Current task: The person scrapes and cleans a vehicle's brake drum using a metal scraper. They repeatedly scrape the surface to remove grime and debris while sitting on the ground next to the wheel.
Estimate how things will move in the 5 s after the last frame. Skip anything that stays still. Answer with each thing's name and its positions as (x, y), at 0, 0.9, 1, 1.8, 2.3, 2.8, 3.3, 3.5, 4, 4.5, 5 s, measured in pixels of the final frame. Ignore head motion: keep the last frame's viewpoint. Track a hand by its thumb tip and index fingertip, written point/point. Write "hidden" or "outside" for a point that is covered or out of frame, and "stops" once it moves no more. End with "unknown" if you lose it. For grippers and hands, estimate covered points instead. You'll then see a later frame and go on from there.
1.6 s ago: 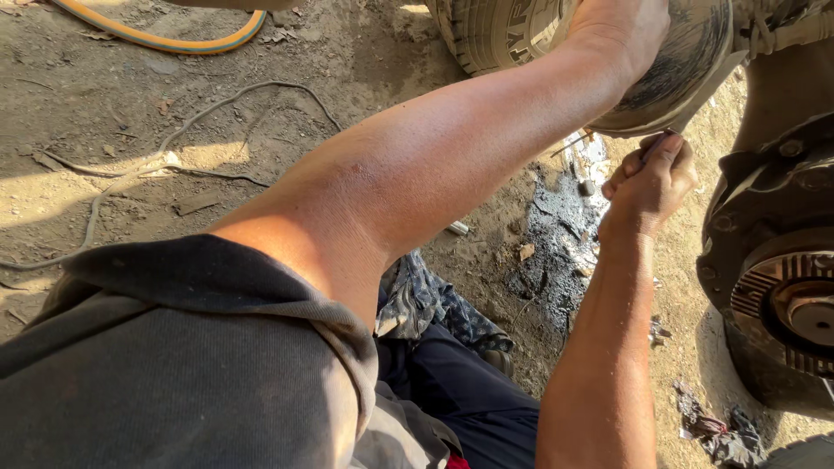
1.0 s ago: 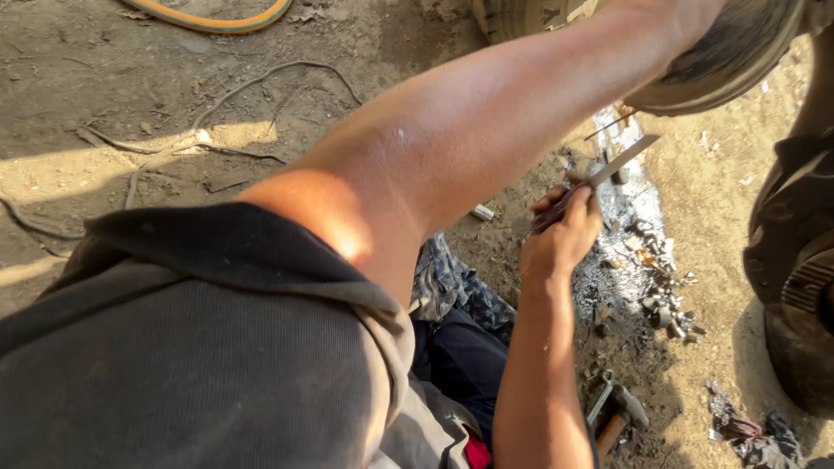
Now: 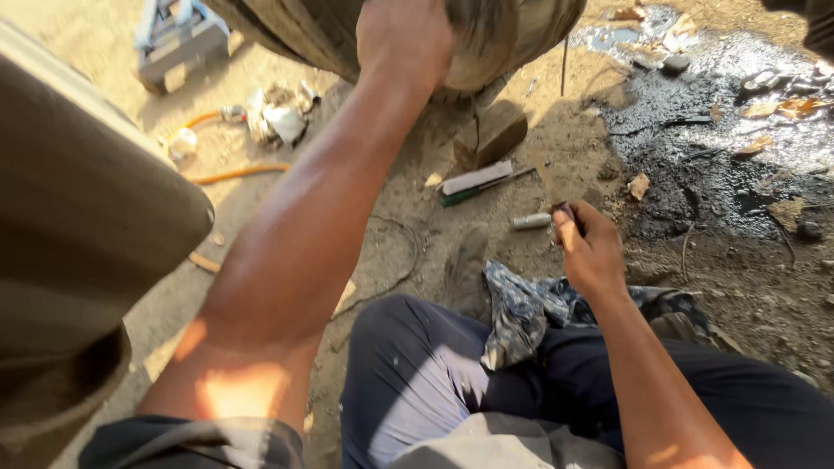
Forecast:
metal scraper knife with dark handle: (556, 202) (586, 185) (573, 180) outside (553, 11) (522, 52) (509, 50) (513, 91) (554, 79) (524, 86) (513, 92)
left hand: (428, 16)/(424, 8) (583, 197)/(592, 191) (563, 183)/(571, 164) outside outside outside outside outside outside outside outside
right hand: (558, 214)/(554, 219) (545, 223)/(529, 204) (545, 216)/(530, 202) (566, 65)/outside (553, 81)/(542, 7) (535, 87)/(542, 23) (517, 112)/(519, 55) (523, 130)/(535, 79) (556, 97)/(542, 109) (540, 101)/(522, 112) (529, 108)/(510, 120)

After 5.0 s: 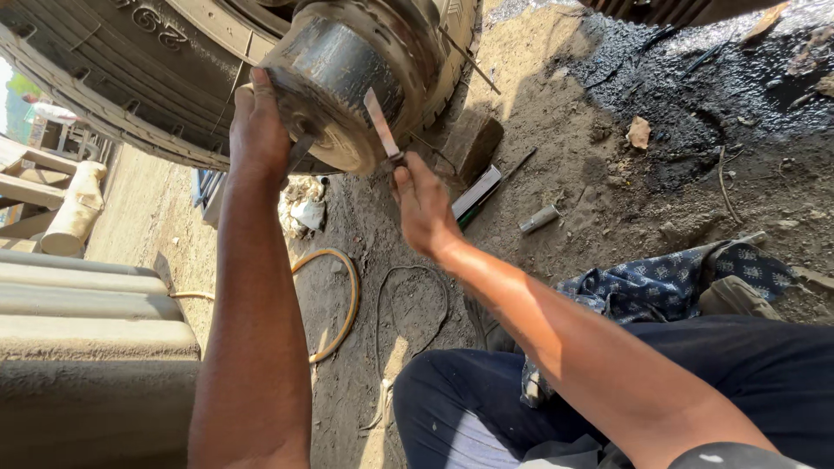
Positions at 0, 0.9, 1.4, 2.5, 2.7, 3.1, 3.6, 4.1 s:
metal scraper knife with dark handle: (391, 147) (431, 124) (471, 109) (543, 154) (534, 190) (506, 205) (210, 109) (234, 137)
left hand: (253, 69)/(274, 85) (316, 99)/(304, 78) (335, 67)/(316, 31) (431, 282)/(429, 275) (439, 284)/(436, 280) (473, 291)/(468, 286) (466, 297)/(465, 294) (468, 289)/(467, 288)
right hand: (413, 153)/(406, 169) (431, 154)/(425, 163) (472, 139)/(461, 149) (550, 185)/(535, 185) (545, 208)/(539, 208) (507, 219)/(509, 220) (230, 110)/(188, 91) (261, 136)/(224, 125)

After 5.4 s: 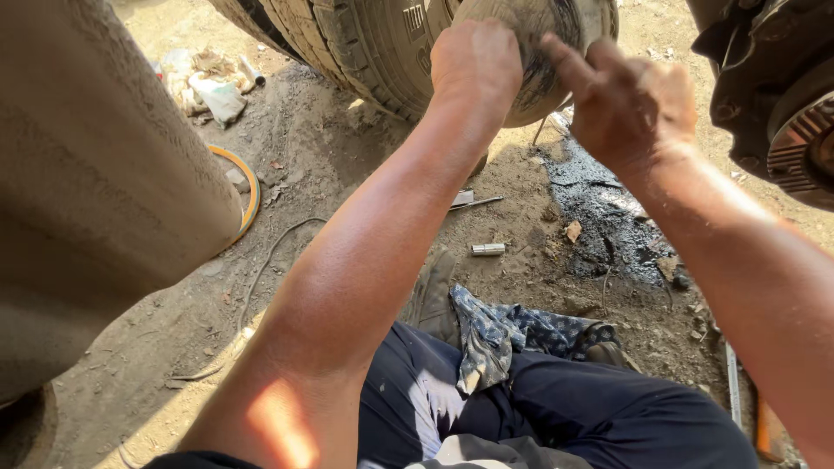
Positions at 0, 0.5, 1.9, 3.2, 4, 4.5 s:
metal scraper knife with dark handle: (543, 43) (543, 58) (569, 89) (568, 110) (592, 92) (419, 174)
left hand: (497, 51)/(496, 59) (502, 50)/(497, 63) (501, 47)/(495, 51) (500, 49)/(503, 18) (520, 25)/(501, 5) (426, 192)/(436, 196)
right hand: (575, 71)/(552, 42) (601, 78)/(560, 43) (603, 125)/(578, 86) (585, 123)/(596, 137) (594, 118)/(589, 127) (475, 243)/(471, 185)

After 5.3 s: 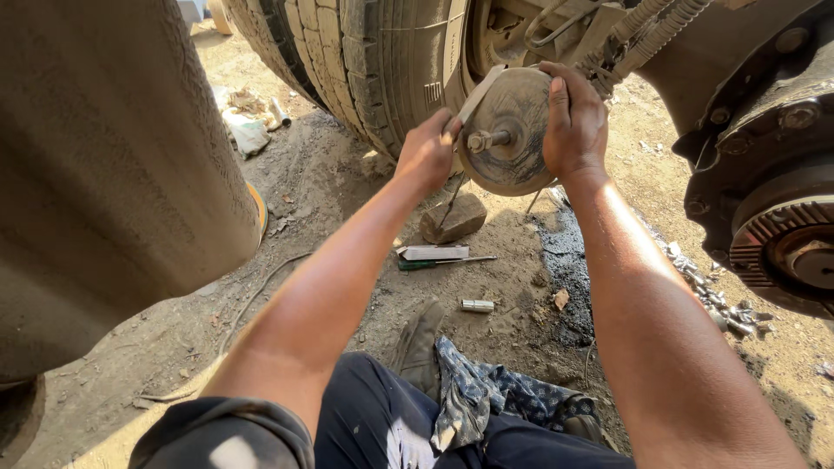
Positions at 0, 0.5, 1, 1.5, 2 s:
metal scraper knife with dark handle: (463, 116) (455, 136) (457, 147) (456, 152) (460, 159)
left hand: (456, 112)/(452, 126) (458, 144)/(457, 157) (461, 148)/(453, 158) stops

